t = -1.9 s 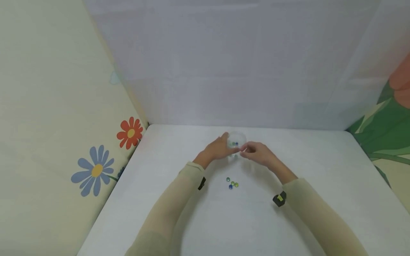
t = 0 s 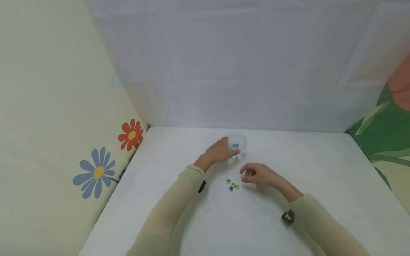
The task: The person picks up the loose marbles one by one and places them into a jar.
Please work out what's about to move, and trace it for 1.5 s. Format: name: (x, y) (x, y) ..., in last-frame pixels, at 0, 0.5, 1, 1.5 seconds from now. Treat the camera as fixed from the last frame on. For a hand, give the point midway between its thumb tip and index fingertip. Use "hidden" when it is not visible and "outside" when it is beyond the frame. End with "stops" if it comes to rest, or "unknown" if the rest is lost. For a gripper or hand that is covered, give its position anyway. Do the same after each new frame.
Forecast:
right hand: (235, 177) (231, 183) (231, 186) (232, 186)

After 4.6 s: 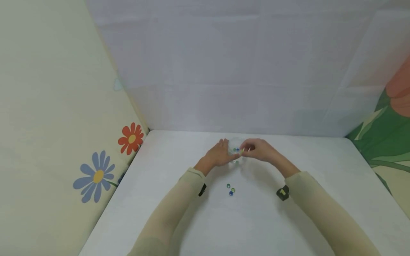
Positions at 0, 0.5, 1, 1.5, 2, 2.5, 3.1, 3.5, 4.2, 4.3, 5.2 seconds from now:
yellow-green glass marble: (242, 152) (242, 148) (241, 145) (241, 143) hidden hidden hidden hidden hidden hidden hidden
right hand: (234, 152) (234, 148) (234, 146) (233, 144) (234, 143) (233, 150) (232, 161) (230, 167) (225, 177) (224, 178) (224, 186)

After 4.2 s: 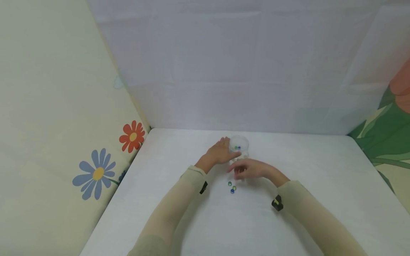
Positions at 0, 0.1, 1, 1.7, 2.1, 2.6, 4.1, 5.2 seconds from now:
dark green glass marble: (230, 183) (230, 183) (230, 183) (231, 183) (231, 181) (233, 178) (239, 159) (241, 146)
right hand: (224, 175) (224, 176) (224, 184) (225, 184) (225, 181) (227, 178) (232, 160) (233, 147)

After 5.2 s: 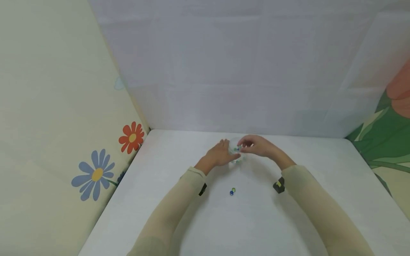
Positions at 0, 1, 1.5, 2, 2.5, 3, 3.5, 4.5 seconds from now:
right hand: (232, 148) (233, 145) (234, 145) (233, 150) (233, 158) (232, 164) (230, 173) (229, 189)

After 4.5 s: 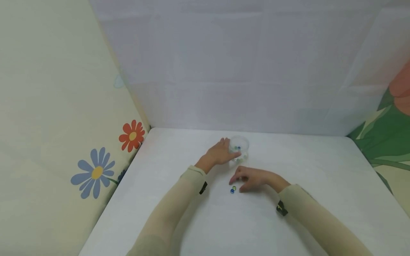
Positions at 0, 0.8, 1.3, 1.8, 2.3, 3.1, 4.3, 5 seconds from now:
light green glass marble: (234, 188) (234, 188) (234, 187) (235, 186) (237, 177) (240, 164) (244, 145) (242, 141)
right hand: (229, 188) (228, 189) (228, 189) (229, 187) (231, 177) (233, 164) (236, 145) (235, 142)

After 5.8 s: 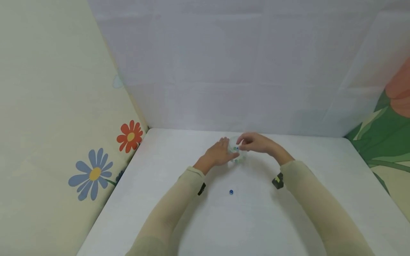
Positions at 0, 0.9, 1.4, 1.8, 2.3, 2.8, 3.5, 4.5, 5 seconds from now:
right hand: (231, 146) (232, 163) (232, 173) (231, 178) (228, 185) (226, 189) (225, 192) (226, 193) (229, 186)

